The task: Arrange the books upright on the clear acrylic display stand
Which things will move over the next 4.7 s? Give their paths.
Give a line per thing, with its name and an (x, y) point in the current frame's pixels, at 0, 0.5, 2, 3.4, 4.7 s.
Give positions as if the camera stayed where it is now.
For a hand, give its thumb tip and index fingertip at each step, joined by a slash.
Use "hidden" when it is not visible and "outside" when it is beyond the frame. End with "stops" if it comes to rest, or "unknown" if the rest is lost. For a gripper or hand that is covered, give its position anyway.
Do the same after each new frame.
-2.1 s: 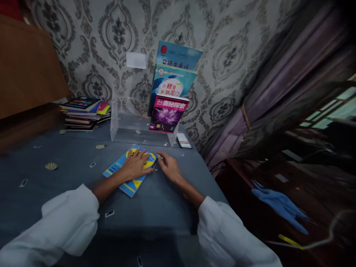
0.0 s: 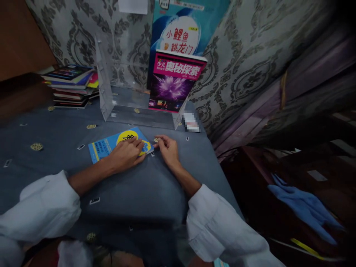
blue book with yellow heart: (121, 148) (121, 149) (133, 143) (133, 143) (130, 146)
left hand: (145, 154)/(143, 148) (146, 154)/(145, 147) (126, 134)/(123, 133) (125, 130)/(129, 126) (126, 123)/(130, 125)
right hand: (157, 138)/(153, 137) (157, 138)/(153, 138) (148, 135)/(144, 129) (145, 141)/(142, 136) (137, 163)/(144, 140)

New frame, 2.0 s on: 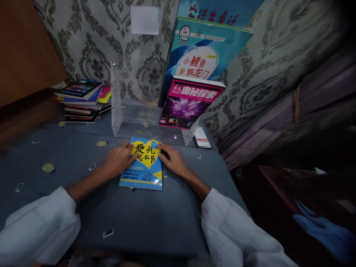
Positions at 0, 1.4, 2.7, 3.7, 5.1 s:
blue book with yellow heart: (142, 162) (142, 163) (141, 167) (157, 156) (195, 95)
left hand: (136, 154)/(132, 151) (135, 148)/(138, 143) (136, 142)/(140, 145) (146, 142)/(143, 130) (172, 104)/(176, 89)
right hand: (158, 154)/(154, 147) (156, 162)/(152, 155) (149, 187)/(154, 160) (175, 168)/(182, 151) (209, 105)/(209, 94)

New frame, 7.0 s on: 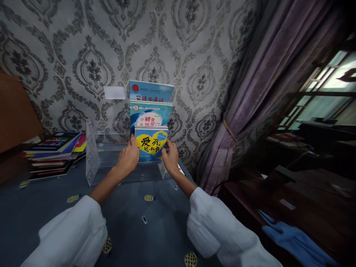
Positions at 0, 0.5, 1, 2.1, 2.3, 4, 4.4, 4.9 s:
left hand: (138, 148)/(134, 134) (134, 147)/(135, 140) (134, 146)/(136, 141) (135, 145)/(135, 141) (134, 144)/(135, 140) (135, 148)/(132, 131) (133, 157)/(132, 142) (102, 189)/(111, 181)
right hand: (164, 149)/(162, 139) (164, 150)/(161, 141) (163, 145)/(161, 139) (161, 154)/(159, 148) (160, 154)/(159, 151) (162, 143)/(162, 134) (162, 152)/(164, 141) (127, 206)/(121, 212)

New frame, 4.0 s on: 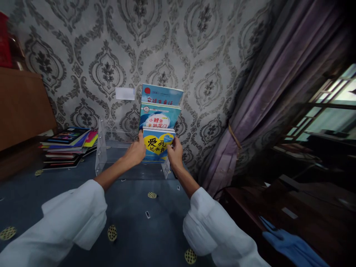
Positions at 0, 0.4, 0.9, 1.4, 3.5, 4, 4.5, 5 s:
black book with colorful pictures: (66, 136) (66, 136) (66, 136) (66, 136) hidden hidden (65, 140) (62, 145)
left hand: (142, 147)/(141, 130) (140, 155)/(140, 141) (110, 182)/(118, 176) (105, 183)/(111, 179) unknown
right hand: (167, 144)/(168, 135) (167, 153)/(170, 142) (132, 200)/(127, 205) (116, 214)/(112, 220) stops

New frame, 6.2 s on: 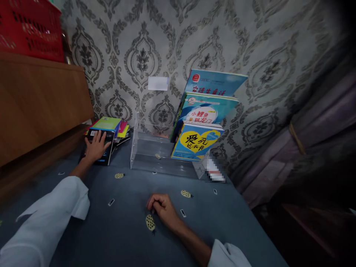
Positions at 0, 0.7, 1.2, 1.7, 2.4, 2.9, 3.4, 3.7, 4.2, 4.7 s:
black book with colorful pictures: (98, 146) (97, 150) (91, 167) (96, 183) (117, 206) (148, 210) (162, 209) stops
left hand: (109, 142)/(105, 133) (93, 146)/(91, 140) (90, 163)/(88, 158) (90, 179)/(92, 170) (113, 202)/(110, 187) (153, 206)/(145, 188) (163, 188)/(162, 184) (159, 185)/(162, 180) stops
right hand: (153, 205)/(149, 211) (152, 206)/(148, 211) (152, 206)/(147, 212) (153, 207)/(148, 212) (157, 205)/(149, 204) (173, 201)/(166, 192) (180, 200)/(173, 190) (158, 224)/(151, 208) (174, 196)/(169, 186) (180, 192)/(172, 184)

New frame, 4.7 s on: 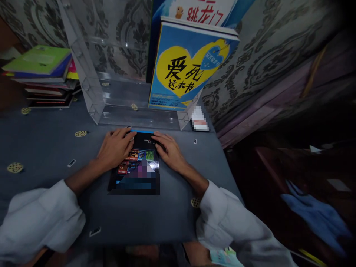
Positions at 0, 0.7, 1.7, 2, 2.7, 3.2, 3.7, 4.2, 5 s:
left hand: (133, 139)/(136, 133) (132, 140)/(136, 133) (153, 146)/(159, 140) (155, 148)/(159, 140) (155, 148)/(158, 140) (154, 148)/(156, 142) (152, 148)/(156, 143) (152, 175)/(158, 166) (151, 186)/(159, 181)
right hand: (156, 145)/(148, 137) (157, 144)/(151, 137) (163, 139)/(161, 124) (165, 139)/(166, 122) (161, 142)/(155, 127) (159, 153)/(153, 138) (162, 162)/(152, 152) (165, 161)/(155, 150) (164, 164)/(154, 157)

